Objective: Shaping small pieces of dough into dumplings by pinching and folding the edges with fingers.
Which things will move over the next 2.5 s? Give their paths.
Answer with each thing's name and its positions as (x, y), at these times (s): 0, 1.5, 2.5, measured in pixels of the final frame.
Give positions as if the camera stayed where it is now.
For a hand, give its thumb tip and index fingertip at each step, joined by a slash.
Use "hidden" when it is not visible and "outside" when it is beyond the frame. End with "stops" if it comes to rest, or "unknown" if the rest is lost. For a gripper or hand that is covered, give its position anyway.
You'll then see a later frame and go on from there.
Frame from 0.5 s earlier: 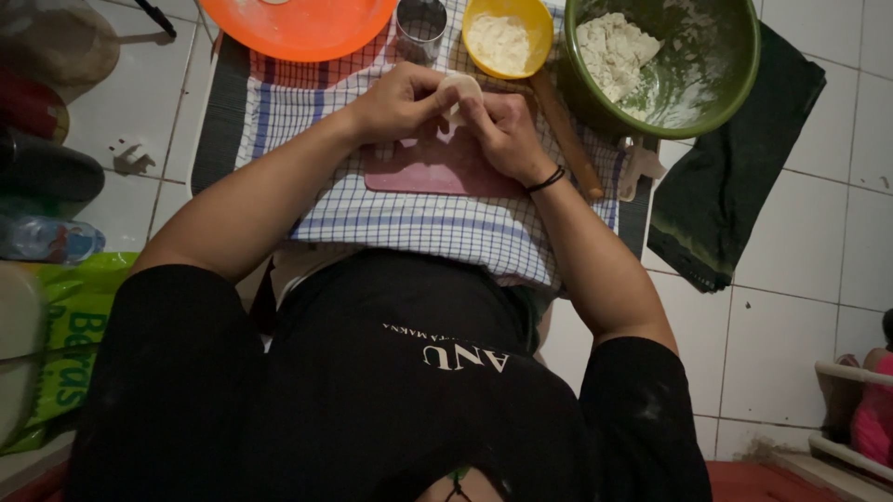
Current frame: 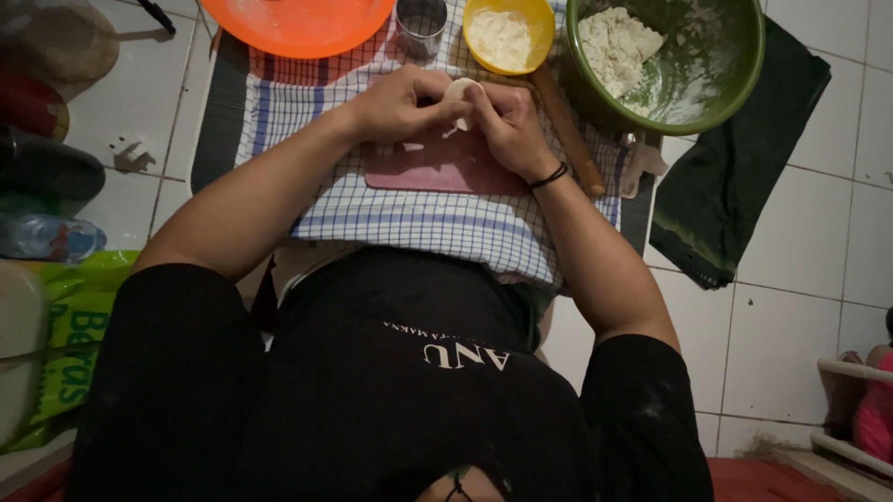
left hand: (466, 113)/(456, 127) (459, 101)/(452, 97) (452, 74)/(459, 79)
right hand: (472, 91)/(466, 117) (443, 124)/(448, 134) (468, 94)/(464, 111)

